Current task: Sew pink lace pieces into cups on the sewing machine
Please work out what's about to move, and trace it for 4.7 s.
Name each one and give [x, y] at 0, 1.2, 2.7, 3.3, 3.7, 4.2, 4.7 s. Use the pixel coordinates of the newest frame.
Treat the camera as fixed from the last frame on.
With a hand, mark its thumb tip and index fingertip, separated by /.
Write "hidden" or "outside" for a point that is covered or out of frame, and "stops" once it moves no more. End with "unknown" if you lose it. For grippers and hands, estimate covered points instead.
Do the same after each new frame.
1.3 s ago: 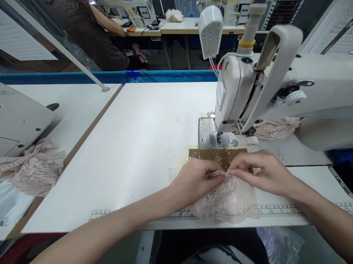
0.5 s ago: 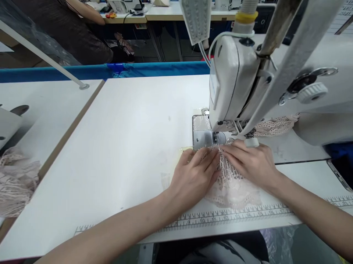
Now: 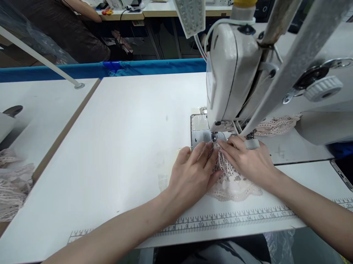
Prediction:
pink lace cup piece: [229, 175] [228, 167] [222, 146] [218, 153] [218, 151] [217, 145] [217, 141]
left hand: [221, 168]/[218, 150] [219, 163]/[217, 146] [220, 156]/[206, 168] [213, 172]/[220, 163] [213, 168]/[219, 159] [209, 155]/[217, 147] [216, 152]/[216, 157]
right hand: [224, 150]/[221, 143] [226, 147]/[220, 137] [234, 150]/[226, 148] [231, 165]/[223, 166] [231, 161]/[222, 163] [230, 150]/[219, 147] [223, 152]/[218, 150]

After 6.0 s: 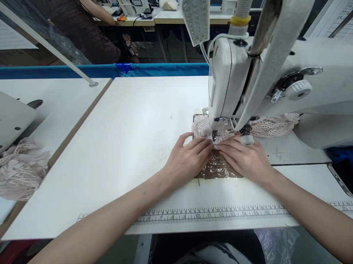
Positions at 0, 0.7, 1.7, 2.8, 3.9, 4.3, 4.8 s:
left hand: [211, 154]/[216, 146] [208, 147]/[210, 145] [211, 148]/[212, 142] [211, 159]/[215, 151] [212, 156]/[215, 145] stops

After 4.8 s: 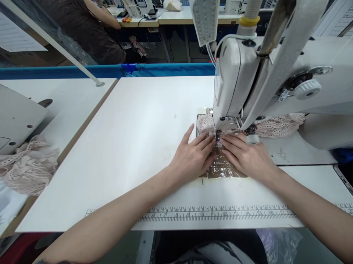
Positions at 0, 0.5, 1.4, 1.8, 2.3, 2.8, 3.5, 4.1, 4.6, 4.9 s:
pink lace cup piece: [209, 126] [209, 123] [216, 161] [219, 161] [219, 160] [220, 159] [219, 148] [220, 152] [219, 149] [218, 148]
left hand: [217, 155]/[219, 141] [215, 148]/[214, 134] [212, 149]/[219, 145] [215, 155]/[221, 145] [216, 155]/[222, 145] [216, 153]/[221, 143] [219, 162]/[219, 158] [214, 162]/[219, 151] [213, 157]/[218, 146] [212, 157]/[219, 149]
right hand: [225, 150]/[221, 139] [226, 150]/[223, 138] [225, 154]/[223, 150] [227, 151]/[224, 138] [226, 151]/[223, 138] [226, 150]/[223, 140] [228, 165]/[224, 153] [238, 159]/[223, 159] [234, 155]/[222, 154] [232, 156]/[222, 153]

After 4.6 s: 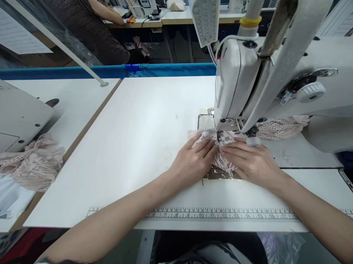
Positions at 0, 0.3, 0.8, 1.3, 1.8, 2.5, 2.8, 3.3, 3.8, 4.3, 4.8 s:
pink lace cup piece: [219, 150] [219, 149] [219, 143] [214, 137] [210, 130] [207, 123] [207, 124] [204, 148] [214, 166] [217, 165] [210, 174]
left hand: [214, 158]/[218, 147] [212, 159]/[219, 150] [213, 161]/[220, 152] [215, 161]/[220, 152] [217, 160]/[219, 146] [219, 157]/[217, 140] [218, 153]/[217, 136] [226, 187]/[229, 181] [211, 154]/[211, 145] [215, 156]/[215, 141] [205, 150]/[199, 148]
right hand: [235, 156]/[222, 155] [232, 157]/[223, 155] [229, 157]/[222, 154] [228, 156]/[222, 153] [226, 153]/[221, 147] [224, 151]/[222, 143] [226, 151]/[224, 140] [228, 157]/[221, 150] [225, 163]/[219, 161] [225, 162]/[220, 159] [222, 174]/[223, 174]

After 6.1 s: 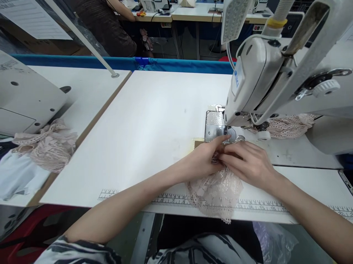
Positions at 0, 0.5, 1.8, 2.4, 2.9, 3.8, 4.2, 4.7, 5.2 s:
pink lace cup piece: [216, 188] [217, 186] [218, 184] [217, 186] [217, 187] [222, 178] [232, 176] [238, 177] [235, 177]
left hand: [224, 165]/[234, 136] [223, 163]/[233, 134] [227, 159]/[228, 137] [227, 161]/[230, 142] [227, 159]/[229, 141] [220, 158]/[222, 144] [224, 158]/[224, 148] [227, 154]/[222, 155] [220, 149]/[221, 152]
right hand: [227, 158]/[221, 158] [228, 152]/[226, 156] [230, 154]/[228, 153] [231, 154]/[225, 159] [228, 151]/[227, 154] [233, 151]/[231, 152] [231, 156]/[226, 140] [230, 154]/[228, 152] [235, 157]/[232, 149]

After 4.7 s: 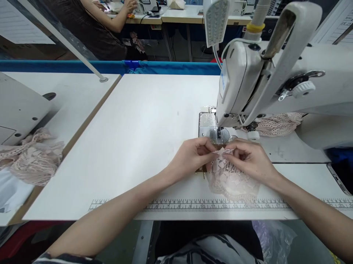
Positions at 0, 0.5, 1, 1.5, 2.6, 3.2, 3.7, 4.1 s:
pink lace cup piece: [232, 177] [229, 178] [230, 181] [230, 180] [243, 196] [241, 176] [238, 165] [237, 164]
left hand: [221, 155]/[215, 157] [213, 150]/[214, 154] [216, 152]/[215, 156] [216, 152]/[216, 156] [227, 172]/[224, 174] [222, 164]/[226, 155] [222, 155]/[224, 145] [222, 155]/[224, 145]
right hand: [223, 155]/[222, 153] [228, 158]/[225, 150] [229, 158]/[224, 151] [230, 159]/[225, 156] [233, 164]/[234, 172] [231, 148]/[225, 146] [226, 147]/[223, 135] [228, 146]/[224, 135]

